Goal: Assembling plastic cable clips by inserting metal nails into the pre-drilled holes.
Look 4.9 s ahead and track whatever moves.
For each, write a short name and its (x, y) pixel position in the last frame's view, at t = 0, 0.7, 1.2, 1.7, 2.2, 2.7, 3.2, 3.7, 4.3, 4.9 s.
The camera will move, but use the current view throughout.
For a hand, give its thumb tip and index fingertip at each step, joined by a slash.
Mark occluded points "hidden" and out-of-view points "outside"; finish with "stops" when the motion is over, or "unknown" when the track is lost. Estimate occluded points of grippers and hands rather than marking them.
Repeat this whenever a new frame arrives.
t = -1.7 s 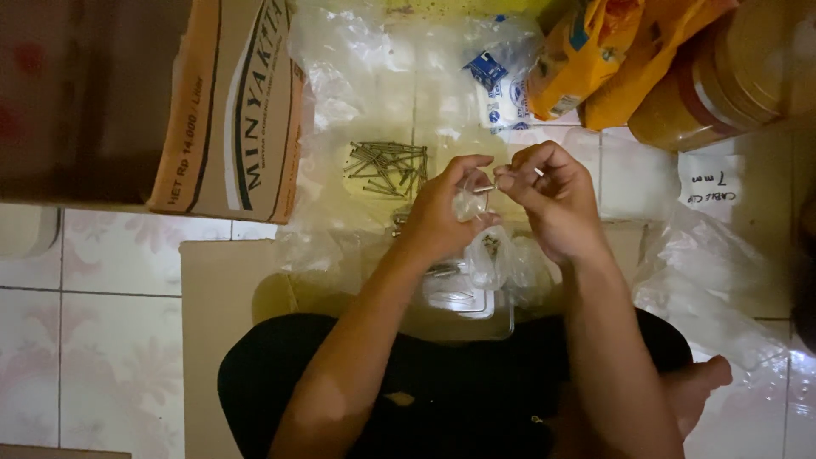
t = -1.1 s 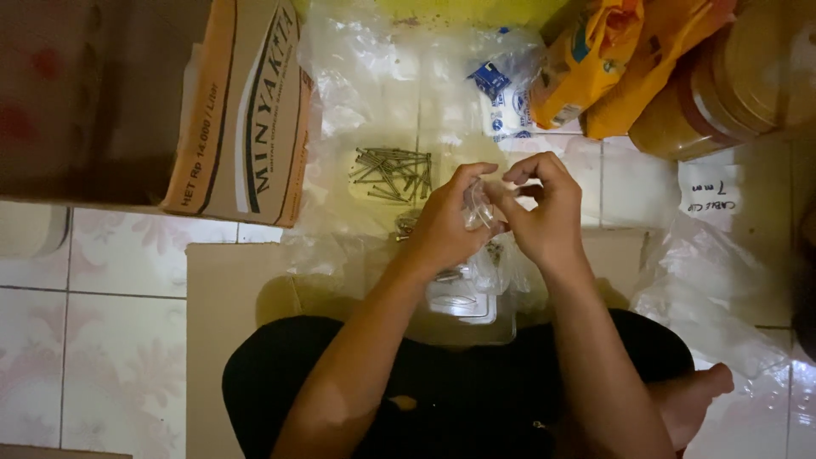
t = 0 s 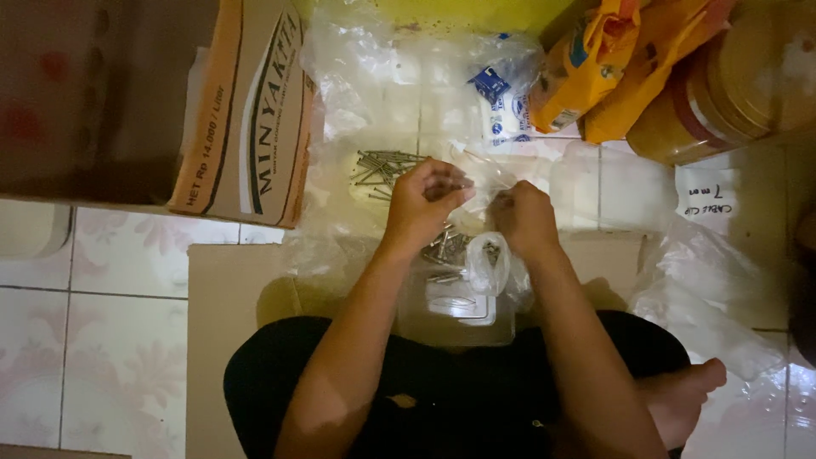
small clear plastic zip bag: (474, 181) (474, 179) (476, 187) (474, 193) (473, 194) (485, 190) (472, 184) (471, 194) (452, 200) (405, 194)
left hand: (470, 195)/(460, 172) (464, 199)/(466, 175) (478, 208)/(474, 181) (485, 217)/(482, 187) (486, 207)/(484, 184) (480, 201)/(480, 189) (465, 196)/(468, 182) (478, 193)/(465, 179) (441, 191)/(441, 172) (386, 199)/(406, 177)
right hand: (500, 204)/(510, 202) (527, 164)/(518, 153) (506, 169)/(520, 163) (490, 184)/(500, 178) (477, 198)/(483, 190) (485, 191)/(484, 184) (484, 188)/(496, 170) (477, 200)/(482, 193) (458, 195)/(469, 178) (440, 193)/(426, 195)

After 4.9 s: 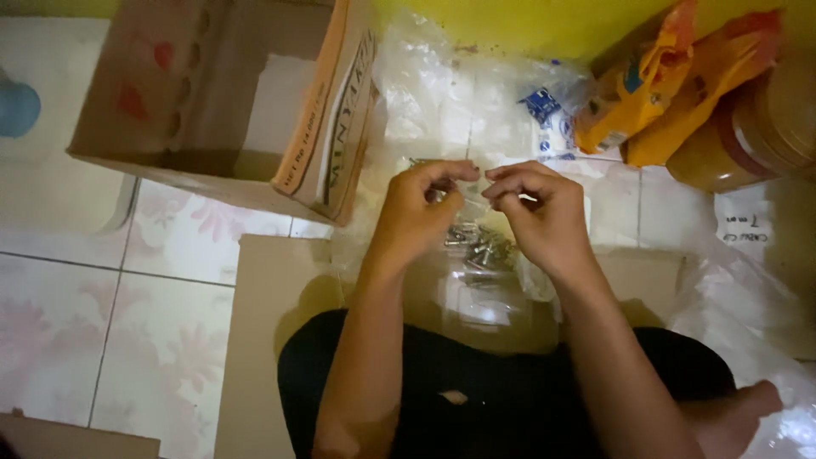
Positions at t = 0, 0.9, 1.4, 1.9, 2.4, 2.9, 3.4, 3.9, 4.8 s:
small clear plastic zip bag: (472, 194) (442, 158) (433, 146) (429, 151) (445, 164) (494, 183) (488, 194) (485, 201) (506, 208)
small bunch of metal nails: hidden hidden hidden hidden (498, 179) (534, 196) (528, 203) (525, 212) (544, 208)
left hand: (456, 196)/(476, 177) (455, 170)/(441, 129) (450, 163)/(434, 120) (447, 159)/(430, 123) (460, 167)/(453, 134) (508, 193)/(512, 158) (521, 193)/(522, 184) (516, 189)/(514, 190) (541, 215)/(536, 203)
right hand: (502, 195)/(490, 196) (490, 131)/(488, 129) (433, 169)/(438, 167) (466, 187)/(471, 189) (500, 172)/(500, 168) (530, 192)/(531, 184) (525, 204)/(526, 196) (524, 213)/(542, 193) (538, 203)/(543, 198)

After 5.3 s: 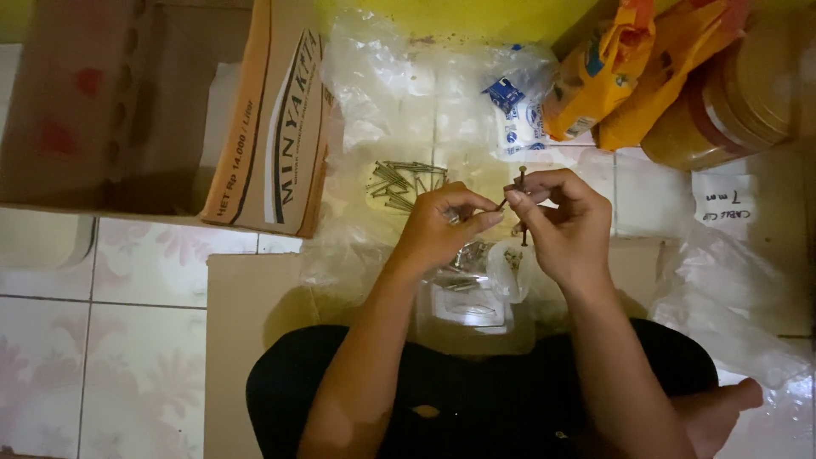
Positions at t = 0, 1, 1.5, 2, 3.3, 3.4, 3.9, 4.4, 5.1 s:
small clear plastic zip bag: (469, 214) (474, 208) (460, 199) (447, 206) (463, 203) (465, 204) (469, 208) (473, 221) (451, 204)
small bunch of metal nails: (520, 204) (506, 193) (501, 195) (492, 208) (512, 186) (507, 190) (513, 201) (520, 212) (520, 191)
left hand: (500, 221)/(498, 211) (501, 225)/(499, 190) (485, 194)/(488, 171) (484, 189)/(482, 183) (493, 215)/(486, 170) (492, 218)/(489, 168) (492, 214)/(494, 172) (518, 233)/(513, 211) (485, 195)/(482, 180)
right hand: (513, 193)/(522, 184) (504, 194)/(514, 184) (498, 200)/(498, 187) (511, 203)/(495, 192) (544, 182)/(537, 181) (532, 185)/(527, 182) (536, 188)/(515, 165) (528, 185)/(549, 161) (491, 209)/(490, 199)

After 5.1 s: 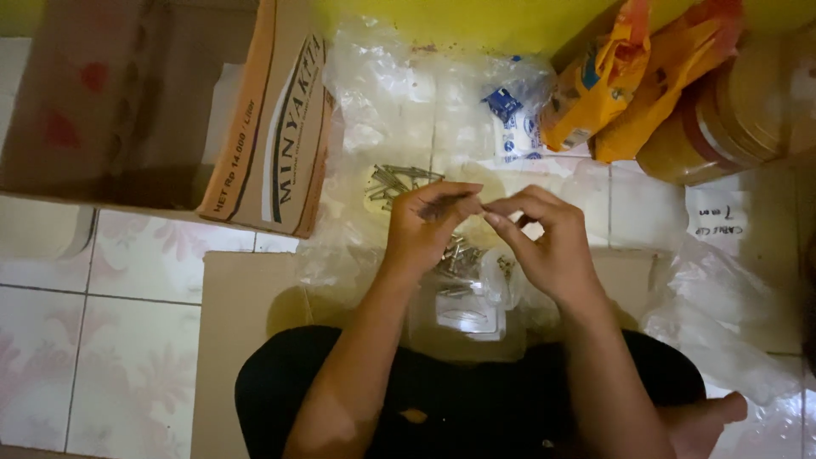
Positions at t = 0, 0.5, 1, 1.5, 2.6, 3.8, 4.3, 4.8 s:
small clear plastic zip bag: (446, 210) (453, 216) (472, 220) (469, 220) (361, 165) (372, 165) (425, 192) (461, 219)
small bunch of metal nails: (515, 200) (516, 185) (496, 205) (473, 219) hidden hidden hidden hidden
bunch of long metal nails: hidden hidden hidden hidden hidden (415, 194) (461, 201) (491, 210)
left hand: (480, 203)/(478, 188) (496, 227)/(480, 179) (493, 236)/(502, 183) (494, 227)/(504, 184) (374, 158)/(370, 137) (383, 160)/(384, 137) (450, 197)/(450, 177) (488, 230)/(486, 213)
right hand: (486, 217)/(484, 207) (507, 204)/(515, 186) (504, 209)/(517, 181) (485, 207)/(493, 201) (406, 193)/(402, 175) (410, 183)/(404, 176) (462, 179)/(467, 170) (491, 202)/(498, 190)

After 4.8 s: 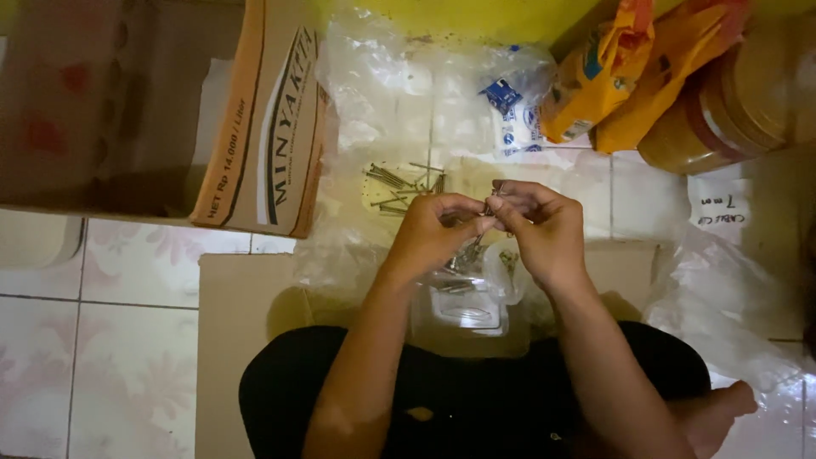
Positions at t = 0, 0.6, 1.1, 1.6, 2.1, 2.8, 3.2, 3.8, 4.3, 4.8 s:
small clear plastic zip bag: (462, 218) (463, 220) (463, 205) (466, 215) (475, 221) (488, 226) (491, 216) (498, 226) (499, 224) (488, 217)
bunch of long metal nails: (492, 208) (494, 219) (496, 232) (502, 241) (512, 236) (520, 239) (533, 225) (536, 220) (536, 222) (541, 218)
left hand: (490, 229)/(487, 211) (488, 226)/(491, 211) (469, 208)/(464, 192) (494, 217)/(489, 200) (498, 235)/(498, 194) (520, 259)/(521, 194) (512, 226)/(510, 200) (529, 245)/(529, 201) (522, 239)/(524, 201) (509, 224)/(515, 204)
right hand: (491, 200)/(499, 187) (497, 196)/(499, 189) (496, 211)/(494, 201) (496, 228)/(490, 206) (505, 223)/(496, 210) (522, 226)/(515, 218) (544, 200)/(545, 186) (548, 194)/(553, 182) (536, 198)/(542, 187) (550, 191)/(553, 172)

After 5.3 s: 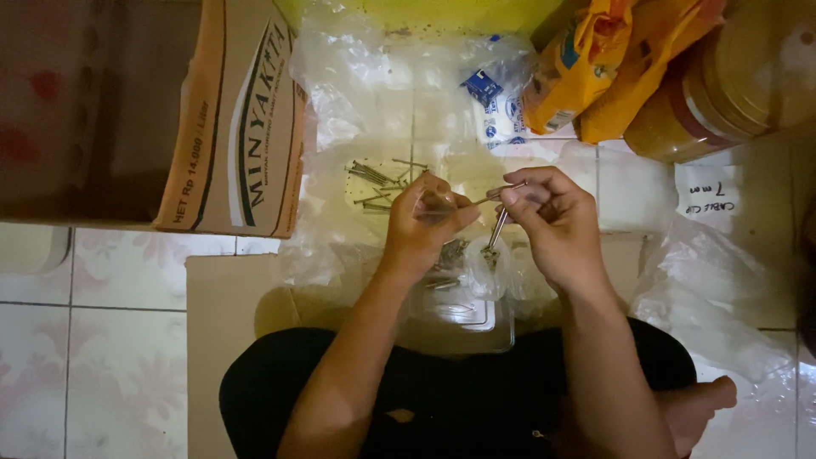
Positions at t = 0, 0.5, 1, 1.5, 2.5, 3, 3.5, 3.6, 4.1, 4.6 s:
small clear plastic zip bag: (436, 207) (423, 204) (437, 204) (427, 199) (461, 216) (458, 213) (460, 212) (461, 214) (459, 218) (453, 218)
bunch of long metal nails: (498, 218) (483, 238) (485, 232) (486, 226) (486, 205) (494, 203) (501, 200) (500, 199) (494, 195) (488, 200)
left hand: (480, 210)/(449, 201) (465, 197)/(437, 194) (459, 200)/(443, 195) (454, 193)/(438, 187) (486, 222)/(482, 205) (484, 210)/(479, 201) (485, 214)/(483, 200) (489, 219)/(484, 207) (496, 234)/(484, 212) (489, 227)/(483, 211)
right hand: (507, 192)/(511, 179) (473, 225)/(481, 208) (491, 208)/(476, 206) (471, 231)/(474, 205) (470, 206)/(489, 188) (483, 210)/(488, 206) (510, 197)/(491, 174) (524, 202)/(501, 171) (498, 192)/(493, 169) (494, 192)/(503, 170)

